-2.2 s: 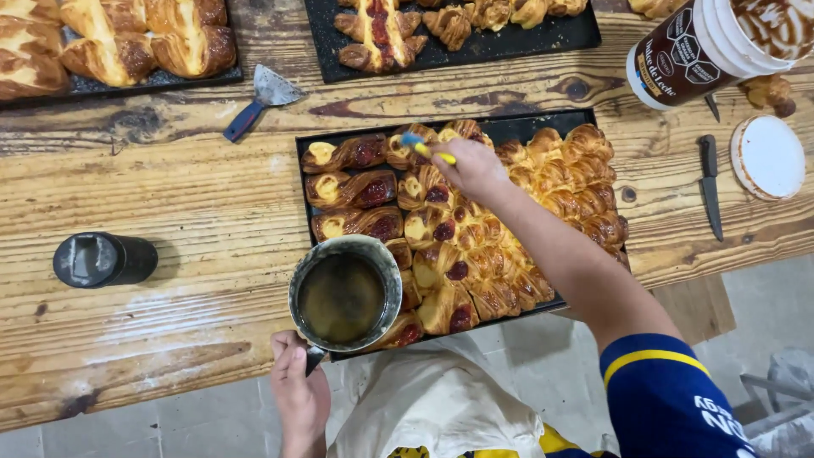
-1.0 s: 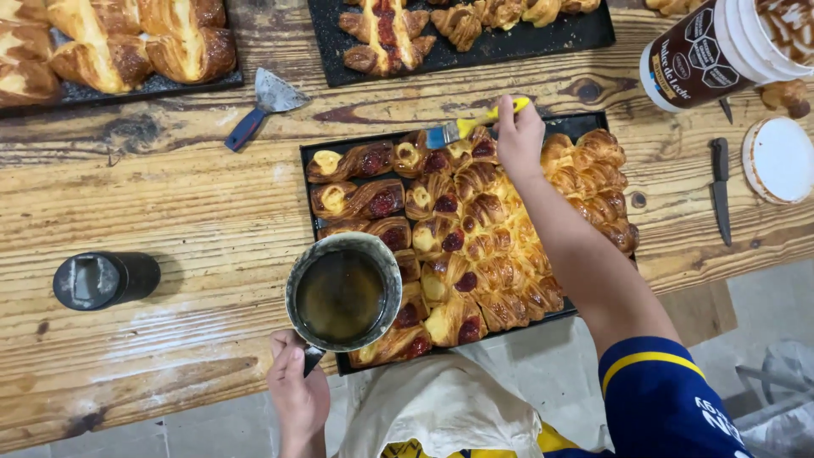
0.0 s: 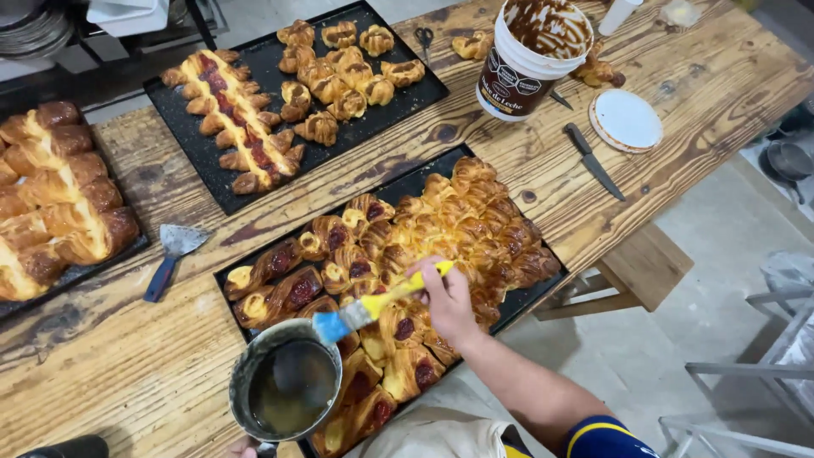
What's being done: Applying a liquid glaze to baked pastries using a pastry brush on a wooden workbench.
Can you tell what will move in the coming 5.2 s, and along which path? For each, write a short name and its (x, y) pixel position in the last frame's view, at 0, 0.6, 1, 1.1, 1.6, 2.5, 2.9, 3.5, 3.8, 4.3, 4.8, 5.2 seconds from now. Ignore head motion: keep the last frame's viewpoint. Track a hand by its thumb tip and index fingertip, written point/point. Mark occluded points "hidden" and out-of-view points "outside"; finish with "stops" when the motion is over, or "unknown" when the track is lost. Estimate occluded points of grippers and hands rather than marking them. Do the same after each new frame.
metal pot with black handle: hidden hidden hidden hidden (325, 396) (355, 391) (354, 380) (342, 367) (330, 377) (320, 382) (310, 385) (309, 386)
yellow pastry brush with blue bristles: (382, 300) (366, 357) (410, 380) (385, 368) (356, 354) (370, 375) (389, 331) (400, 253) (379, 241) (361, 253) (394, 254) (384, 243)
right hand: (424, 264)/(405, 275) (351, 363)/(351, 355) (454, 401)/(426, 404) outside outside (378, 373)/(374, 363) (416, 310)/(407, 308) (433, 230)/(419, 236) (400, 223)/(395, 228) (381, 233)/(374, 239) (409, 232)/(407, 236) (403, 223)/(402, 230)

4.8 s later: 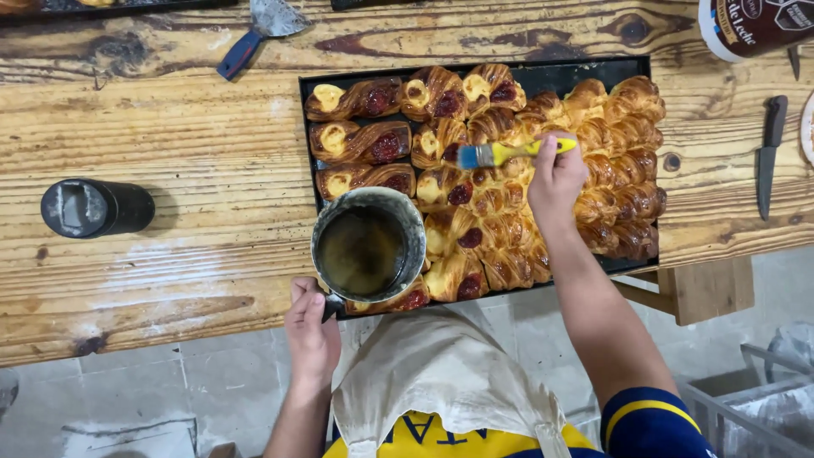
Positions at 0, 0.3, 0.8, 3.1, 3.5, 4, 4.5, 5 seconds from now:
metal pot with black handle: (369, 246) (368, 247) (365, 250) (375, 247) (392, 266) (380, 278) (366, 276) (371, 281)
yellow pastry brush with blue bristles: (511, 151) (508, 134) (486, 195) (471, 280) (473, 266) (508, 220) (494, 207) (493, 238)
left hand: (319, 293)/(319, 318) (318, 296)/(320, 318) (315, 300)/(319, 325) (326, 290)/(337, 294) (343, 309)/(347, 314) (336, 327)/(345, 345) (323, 329)/(333, 347) (329, 336)/(335, 356)
right hand: (548, 136)/(538, 139) (547, 122)/(538, 129) (522, 186)/(512, 187) (490, 271)/(478, 262) (519, 253)/(499, 248) (556, 209)/(539, 209) (522, 197)/(511, 199) (522, 228)/(517, 229)

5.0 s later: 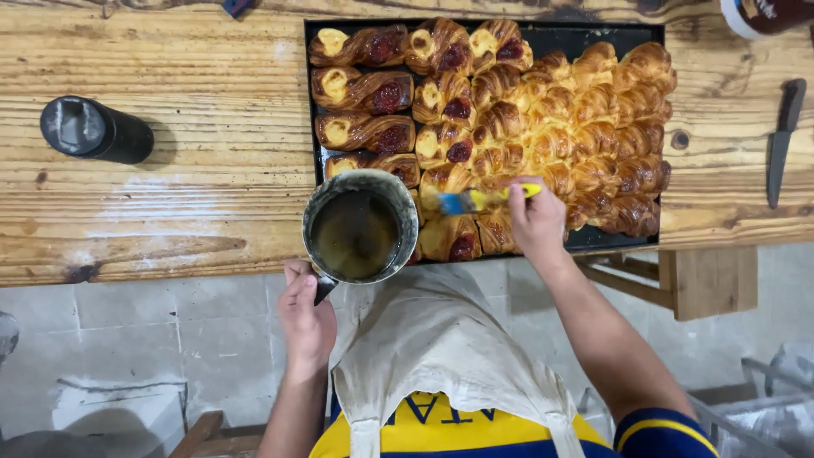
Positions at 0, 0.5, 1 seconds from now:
metal pot with black handle: (360, 228) (370, 248) (403, 279)
yellow pastry brush with blue bristles: (487, 198) (491, 232) (456, 276)
left hand: (312, 276)/(316, 298) (333, 289)/(345, 305) (373, 321)/(386, 335)
right hand: (517, 189)/(512, 191) (561, 209)/(536, 210) (489, 249)/(471, 248)

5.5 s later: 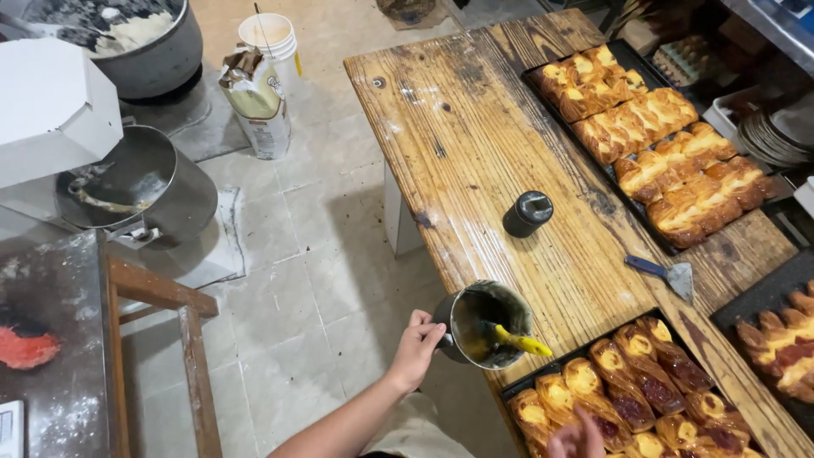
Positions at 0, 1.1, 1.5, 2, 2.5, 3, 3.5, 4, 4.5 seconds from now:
metal pot with black handle: (486, 326) (510, 415) (509, 426) (525, 440) outside (535, 447) (535, 436) (542, 436) (539, 426)
yellow pastry brush with blue bristles: (513, 340) (544, 425) outside outside outside outside outside outside outside
left hand: (443, 324)/(435, 348) (462, 402)/(448, 419) (454, 407)/(439, 424) (474, 418)/(455, 436) (484, 432)/(463, 447) (484, 429)/(468, 449) (486, 417)/(475, 438) (494, 413)/(485, 435) (494, 403)/(492, 420)
right hand: (553, 440)/(578, 404) (585, 456)/(573, 439) outside outside outside outside outside outside outside

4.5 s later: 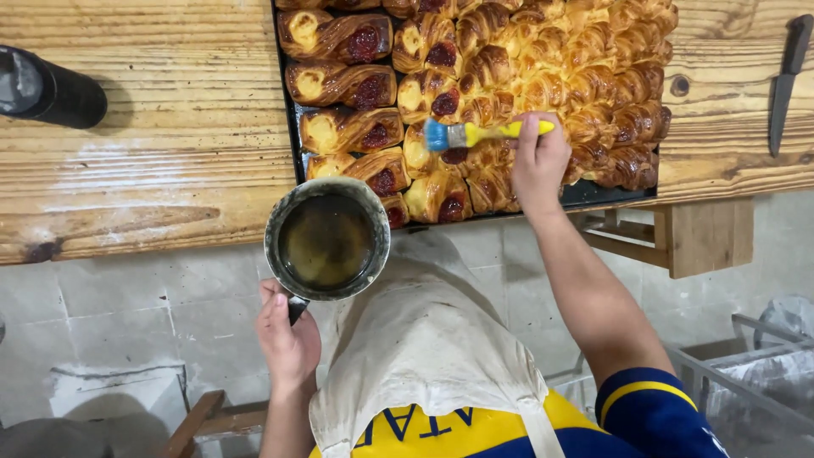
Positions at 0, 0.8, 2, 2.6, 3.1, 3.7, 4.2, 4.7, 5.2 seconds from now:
metal pot with black handle: (327, 239) (329, 227) (310, 217) (340, 201) (438, 197) (527, 199) (522, 173) (465, 157) (436, 130)
yellow pastry brush with blue bristles: (485, 132) (506, 112) (483, 66) (499, 204) (552, 174) (625, 169) (643, 36) outside outside
left hand: (279, 295)/(299, 298) (278, 282)/(300, 280) (260, 272)/(283, 272) (286, 250)/(302, 256) (396, 246)/(406, 238) (502, 259)/(504, 247) (494, 232)/(503, 250) (430, 210)/(443, 234) (398, 183)/(407, 213)
right hand: (532, 119)/(520, 124) (555, 99)/(539, 104) (528, 46)/(516, 57) (578, 209)/(553, 204) (569, 169)/(554, 164) (648, 148)/(618, 147) outside outside outside

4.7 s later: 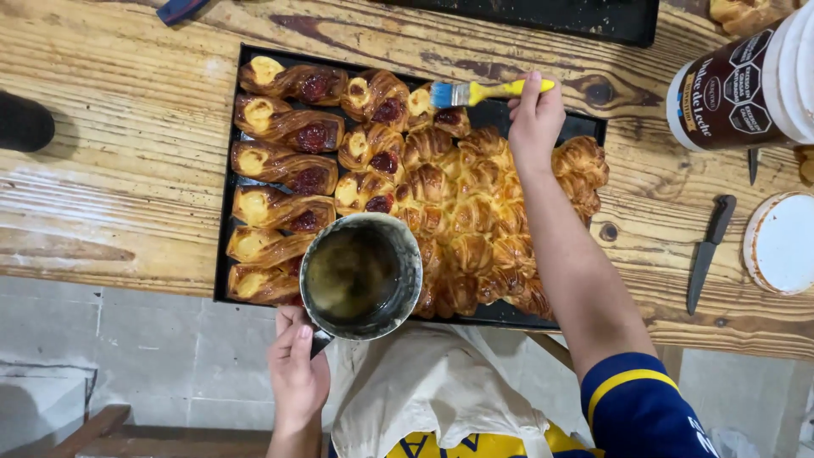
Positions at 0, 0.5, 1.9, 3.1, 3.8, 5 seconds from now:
metal pot with black handle: (361, 276) (336, 247) (342, 239) (333, 236) (328, 236) (371, 272)
yellow pastry brush with blue bristles: (488, 92) (489, 77) (463, 220) (427, 162) (459, 197) (436, 246)
left hand: (306, 325)/(320, 347) (276, 295)/(285, 322) (283, 286)/(292, 311) (273, 282)/(297, 294) (269, 287)/(282, 301) (318, 319)/(326, 340)
right hand: (538, 77)/(521, 85) (529, 56)/(518, 72) (540, 200)/(521, 205) (435, 173)/(437, 171) (466, 227)/(465, 218) (476, 228)/(459, 225)

